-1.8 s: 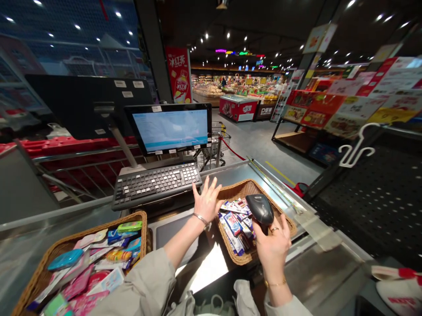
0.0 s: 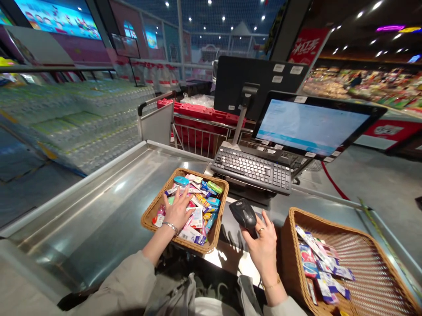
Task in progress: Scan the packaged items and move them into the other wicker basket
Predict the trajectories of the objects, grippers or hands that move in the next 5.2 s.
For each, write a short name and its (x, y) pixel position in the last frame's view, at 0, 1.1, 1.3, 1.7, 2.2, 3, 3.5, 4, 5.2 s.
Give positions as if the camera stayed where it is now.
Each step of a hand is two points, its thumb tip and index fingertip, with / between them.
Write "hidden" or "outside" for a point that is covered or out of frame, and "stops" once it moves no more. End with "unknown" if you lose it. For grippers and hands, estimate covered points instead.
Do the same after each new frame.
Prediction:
black handheld barcode scanner: (243, 215) (229, 210) (230, 209) (235, 209) (239, 208) (241, 208) (252, 202) (265, 205) (281, 212)
green, pink and teal candy pack: (169, 203) (172, 208) (172, 208) (172, 208) (183, 204) (190, 206) (215, 188) (245, 186) (264, 190)
left hand: (192, 208)/(193, 196) (181, 212)/(167, 205) (180, 213)/(170, 209) (176, 216)/(171, 212) (177, 210)/(178, 207) (186, 209)/(185, 203) (208, 192)/(210, 185) (237, 190)/(239, 181) (257, 193)/(259, 183)
right hand: (243, 227)/(245, 218) (229, 220)/(231, 212) (230, 220)/(232, 212) (235, 221)/(236, 213) (240, 220)/(241, 211) (243, 220)/(243, 212) (254, 215)/(254, 205) (266, 218)/(267, 207) (282, 227)/(283, 215)

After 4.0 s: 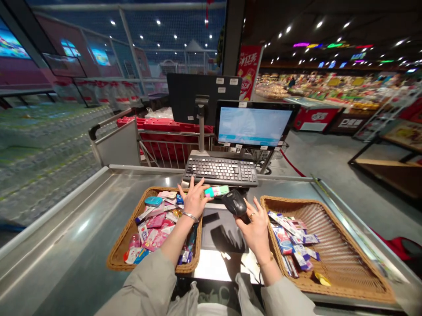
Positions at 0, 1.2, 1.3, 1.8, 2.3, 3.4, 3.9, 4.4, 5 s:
black handheld barcode scanner: (235, 204) (248, 206) (248, 206) (250, 208) (251, 210) (283, 214) (328, 227) (329, 228) (251, 201)
green, pink and teal candy pack: (217, 190) (234, 189) (235, 189) (236, 190) (237, 189) (254, 194) (275, 204) (281, 235) (281, 235)
left hand: (210, 196)/(210, 187) (228, 194)/(228, 185) (228, 194)/(228, 185) (229, 194)/(230, 186) (231, 194)/(231, 185) (250, 198)/(251, 188) (271, 205)/(274, 197) (275, 208)/(273, 195) (223, 201)/(220, 191)
right hand: (238, 216)/(238, 205) (251, 220)/(251, 209) (251, 220)/(251, 208) (253, 222)/(253, 210) (253, 223)/(253, 211) (281, 227)/(283, 218) (321, 236)/(324, 237) (322, 236)/(322, 238) (250, 213)/(250, 209)

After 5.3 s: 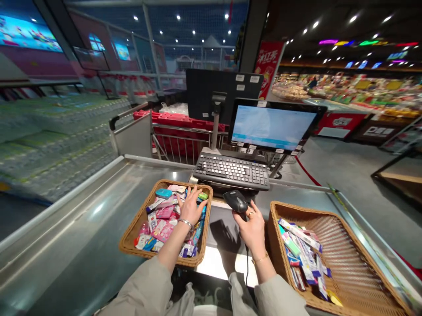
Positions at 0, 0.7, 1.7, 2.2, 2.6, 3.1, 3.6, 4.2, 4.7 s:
black handheld barcode scanner: (236, 202) (220, 201) (222, 199) (225, 200) (225, 200) (230, 199) (240, 202) (248, 207) (249, 207)
flat lime-green candy tin: (202, 197) (202, 197) (199, 197) (199, 199) (199, 202) (206, 190) (220, 190) (228, 192) (230, 193)
left hand: (205, 200)/(202, 190) (192, 196)/(190, 190) (198, 195)/(193, 193) (197, 199)/(194, 197) (198, 203)/(194, 203) (201, 192)/(201, 192) (212, 191)/(214, 188) (221, 194)/(223, 190) (223, 194)/(225, 190)
right hand: (235, 212)/(236, 208) (220, 211)/(221, 207) (222, 209)/(223, 205) (225, 209)/(225, 205) (225, 210)/(225, 205) (231, 209)/(230, 204) (240, 213)/(240, 208) (248, 218)/(248, 213) (249, 220)/(249, 214)

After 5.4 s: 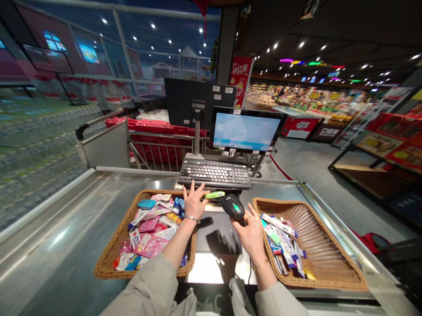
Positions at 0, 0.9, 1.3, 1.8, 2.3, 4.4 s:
black handheld barcode scanner: (233, 207) (246, 206) (257, 208) (277, 213) (301, 219) (235, 203)
flat lime-green candy tin: (215, 195) (225, 194) (234, 195) (248, 199) (262, 202) (284, 238)
left hand: (207, 197)/(210, 193) (218, 196)/(220, 192) (226, 197)/(229, 193) (240, 199)/(243, 197) (256, 202)/(257, 199) (201, 205)/(199, 195)
right hand: (234, 219)/(233, 212) (246, 219)/(246, 211) (256, 220)/(255, 213) (274, 222)/(275, 217) (295, 227)/(297, 224) (234, 213)/(235, 210)

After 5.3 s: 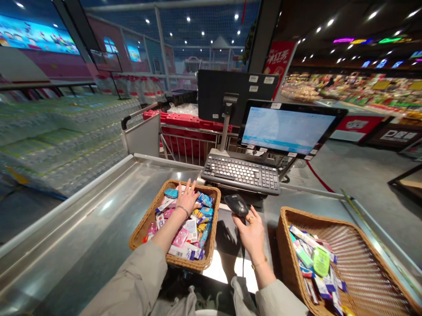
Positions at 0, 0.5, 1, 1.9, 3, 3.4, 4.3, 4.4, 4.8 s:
black handheld barcode scanner: (237, 205) (237, 204) (238, 205) (228, 203) (251, 206) (256, 207) (257, 208) (257, 209) (263, 205)
blue gum pack: (205, 200) (205, 200) (205, 197) (204, 197) (232, 189) (237, 190) stops
left hand: (200, 205)/(201, 195) (199, 201)/(199, 196) (199, 199)/(199, 198) (197, 201)/(197, 197) (225, 192)/(226, 187) (230, 192)/(232, 187) (232, 193)/(233, 187) stops
right hand: (236, 216)/(236, 212) (234, 214)/(236, 210) (236, 214)/(237, 211) (227, 214)/(227, 208) (252, 219)/(251, 213) (257, 221)/(256, 215) (258, 223)/(257, 216) (259, 223)/(257, 216) (261, 218)/(261, 214)

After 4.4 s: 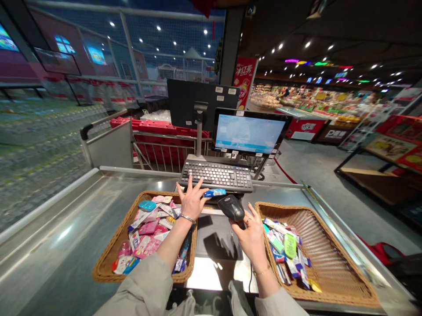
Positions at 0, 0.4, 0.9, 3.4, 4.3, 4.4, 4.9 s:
black handheld barcode scanner: (231, 208) (236, 204) (254, 201) (289, 210) (217, 201) (213, 202) (203, 203)
blue gum pack: (214, 193) (216, 193) (224, 192) (269, 220) stops
left hand: (208, 197)/(209, 191) (210, 197)/(210, 190) (218, 196)/(218, 189) (253, 205)/(252, 194) (183, 211)/(183, 202) (176, 211)/(177, 203) (164, 214)/(167, 206)
right hand: (233, 221)/(232, 215) (235, 216)/(235, 213) (251, 212)/(253, 209) (284, 216)/(283, 219) (216, 210)/(217, 210) (212, 211)/(214, 208) (201, 211)/(204, 207)

